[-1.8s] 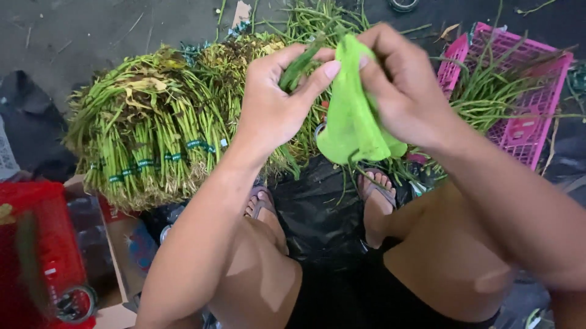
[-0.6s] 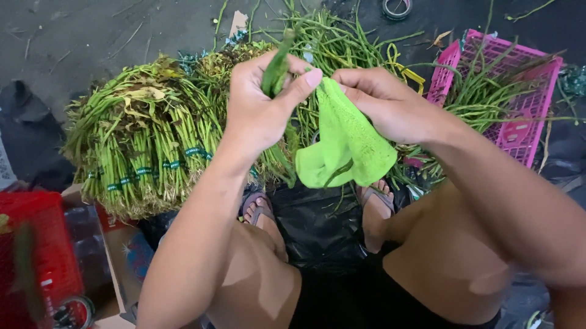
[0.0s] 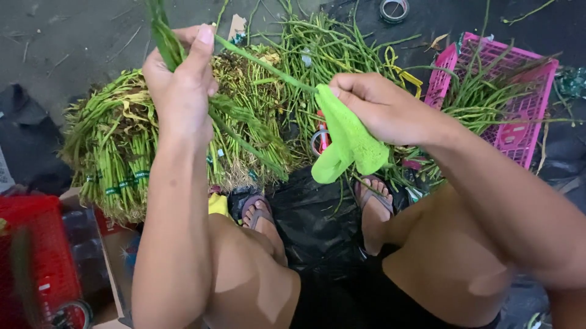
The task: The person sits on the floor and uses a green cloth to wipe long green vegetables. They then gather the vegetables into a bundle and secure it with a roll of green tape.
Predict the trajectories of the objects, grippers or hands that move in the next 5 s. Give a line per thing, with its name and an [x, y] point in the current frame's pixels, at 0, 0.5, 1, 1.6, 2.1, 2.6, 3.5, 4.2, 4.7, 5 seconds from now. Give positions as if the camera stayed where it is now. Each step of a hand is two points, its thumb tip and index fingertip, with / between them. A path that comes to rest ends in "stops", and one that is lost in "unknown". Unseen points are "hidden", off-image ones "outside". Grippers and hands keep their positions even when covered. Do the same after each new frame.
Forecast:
lime green cloth: [349, 137] [352, 134] [348, 134] [355, 127] [351, 130] [349, 133] [364, 128] [361, 128] [371, 128] [357, 135]
bunch of long green beans: [179, 64] [256, 82] [279, 94] [225, 69] [273, 89] [290, 93] [242, 79] [258, 84] [255, 89] [284, 101]
left hand: [208, 33]/[207, 36] [299, 82]/[293, 45] [304, 96]/[306, 90] [256, 57]/[252, 55] [301, 85]/[304, 72] [308, 98]/[311, 90] [276, 82]/[271, 75] [295, 94]/[290, 87] [291, 97]/[284, 93] [315, 112]/[309, 115]
right hand: [333, 96]/[334, 118] [336, 98]/[340, 110] [338, 92]/[341, 111] [342, 87]/[347, 99] [340, 86]/[338, 110] [337, 95]/[345, 116] [350, 88]/[355, 98] [349, 94]/[353, 102] [360, 87]/[365, 97] [343, 103]/[349, 109]

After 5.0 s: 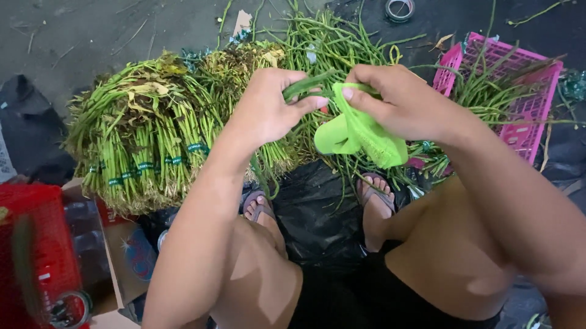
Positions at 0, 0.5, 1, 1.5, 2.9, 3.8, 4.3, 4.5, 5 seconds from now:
lime green cloth: [363, 129] [372, 124] [363, 129] [369, 122] [381, 118] [368, 125] [368, 130] [366, 130] [369, 122]
bunch of long green beans: [290, 93] [261, 77] [286, 90] [265, 77] [301, 87] [312, 81] [317, 84] [319, 86] [320, 90]
left hand: [321, 105]/[315, 108] [295, 85]/[287, 86] [321, 99]/[317, 93] [297, 84]/[293, 80] [337, 90]/[328, 97] [335, 70]/[333, 86] [335, 68]/[330, 92] [336, 70]/[340, 94] [339, 72]/[337, 100]
right hand: [350, 97]/[356, 102] [364, 85]/[367, 91] [353, 94]/[357, 100] [363, 87]/[370, 96] [358, 62]/[363, 64] [346, 79]/[351, 81] [343, 79]/[350, 86] [342, 80]/[344, 86] [345, 72]/[356, 74]

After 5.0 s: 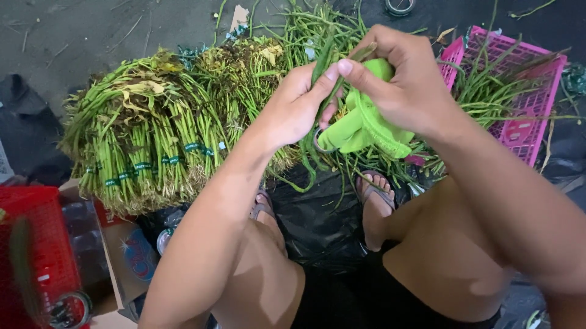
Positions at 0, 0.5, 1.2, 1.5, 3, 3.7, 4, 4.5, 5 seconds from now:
lime green cloth: [368, 119] [370, 119] [370, 120] [370, 119] [370, 129] [370, 128] [370, 124] [375, 113] [376, 103]
bunch of long green beans: [318, 87] [317, 87] [314, 90] [311, 94] [329, 103] [327, 102] [325, 102] [327, 95] [326, 92]
left hand: [337, 68]/[336, 97] [333, 70]/[345, 94] [329, 69]/[338, 94] [316, 52]/[333, 75] [321, 58]/[342, 74] [322, 61]/[338, 74] [322, 57]/[334, 73] [334, 55]/[350, 78] [333, 51]/[343, 83]
right hand: [344, 68]/[355, 70] [344, 74]/[348, 73] [342, 75]/[339, 65] [340, 82]/[360, 68] [339, 91]/[337, 76] [339, 96]/[337, 73] [334, 84]/[337, 73] [342, 68]/[349, 64] [352, 46]/[364, 23]

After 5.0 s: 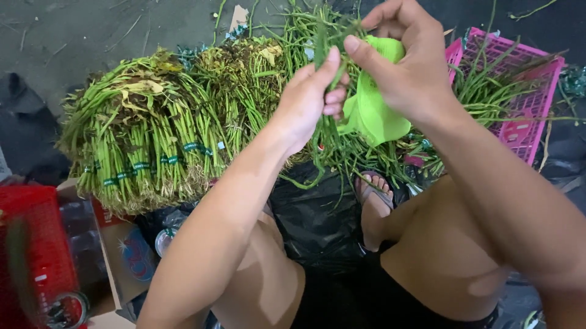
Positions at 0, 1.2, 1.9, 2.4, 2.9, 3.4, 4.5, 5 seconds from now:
lime green cloth: [376, 102] [382, 176] [378, 178] [359, 148] [355, 165] [361, 149] stops
bunch of long green beans: [326, 91] [309, 123] [304, 124] [284, 101] [282, 101] [283, 99] [324, 81] [337, 88]
left hand: [334, 51]/[343, 83] [261, 27]/[288, 53] [259, 27]/[286, 49] [259, 26]/[287, 51] [260, 23]/[286, 50] [273, 27]/[295, 58] [314, 40]/[328, 93] [331, 47]/[359, 88]
right hand: [353, 45]/[365, 23] [328, 193]/[341, 196] [319, 181]/[307, 187] [323, 148]/[316, 100] [362, 146]/[329, 113] [351, 133]/[343, 86] [343, 71]/[331, 88] [328, 65]/[307, 71]

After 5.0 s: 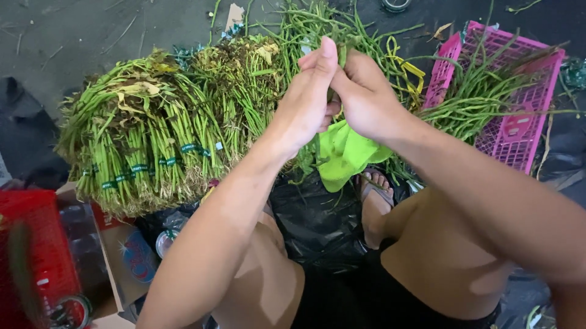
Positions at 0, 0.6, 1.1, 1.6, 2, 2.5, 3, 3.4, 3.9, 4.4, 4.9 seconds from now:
bunch of long green beans: [331, 87] [333, 73] [341, 74] [342, 77] [343, 77] [354, 65] [375, 54] [390, 47] [366, 72] [339, 73] [336, 74]
left hand: [323, 46]/[355, 86] [355, 105]/[354, 77] [328, 118]/[344, 107] [305, 127]/[330, 111] [291, 129]/[324, 85] [291, 109]/[307, 89] [274, 94]/[284, 84] [254, 113]/[271, 98] [328, 134]/[311, 88] [349, 98]/[347, 107] [344, 83]/[353, 96]
right hand: [322, 64]/[301, 70] [348, 24]/[328, 42] [366, 12]/[342, 32] [365, 13]/[343, 35] [357, 19]/[339, 37] [379, 4]/[356, 19] outside outside [406, 2]/[370, 20] [364, 17]/[340, 34] [364, 13]/[342, 27]

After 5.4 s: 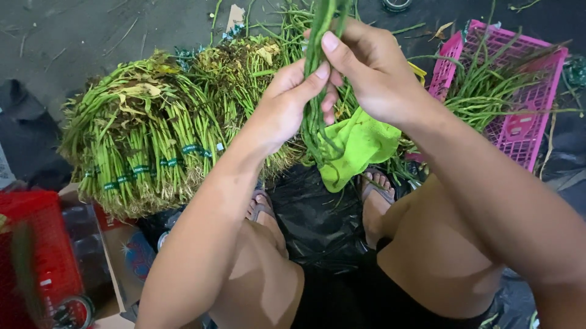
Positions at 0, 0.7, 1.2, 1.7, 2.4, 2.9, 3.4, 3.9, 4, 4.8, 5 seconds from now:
lime green cloth: [357, 147] [357, 147] [352, 147] [348, 160] [348, 163] [343, 174] [330, 177] stops
bunch of long green beans: [315, 78] [305, 73] [298, 77] [299, 79] [295, 83] [293, 82] [287, 83] [292, 84] [293, 85] [256, 63] [258, 59]
roll of green tape: [323, 136] [323, 136] [323, 136] [323, 136] [323, 136] [323, 136] [323, 136] [323, 136] [321, 138] [295, 40] [298, 36]
left hand: [326, 70]/[337, 83] [315, 71]/[323, 84] [304, 77]/[307, 87] [303, 86]/[300, 96] [304, 75]/[323, 93] [304, 76]/[319, 96] [297, 75]/[306, 98] [301, 85]/[312, 100] [302, 87]/[312, 100] [278, 50]/[284, 69] [279, 36]/[284, 69]
right hand: [327, 43]/[305, 45] [370, 45]/[366, 18] [357, 161]/[355, 136] [361, 185]/[352, 181] [357, 196]/[357, 194] [356, 192]/[358, 189] [347, 163]/[347, 157] [331, 164]/[337, 143] [331, 163]/[335, 141] [335, 81]/[340, 13] [340, 65]/[350, 5]

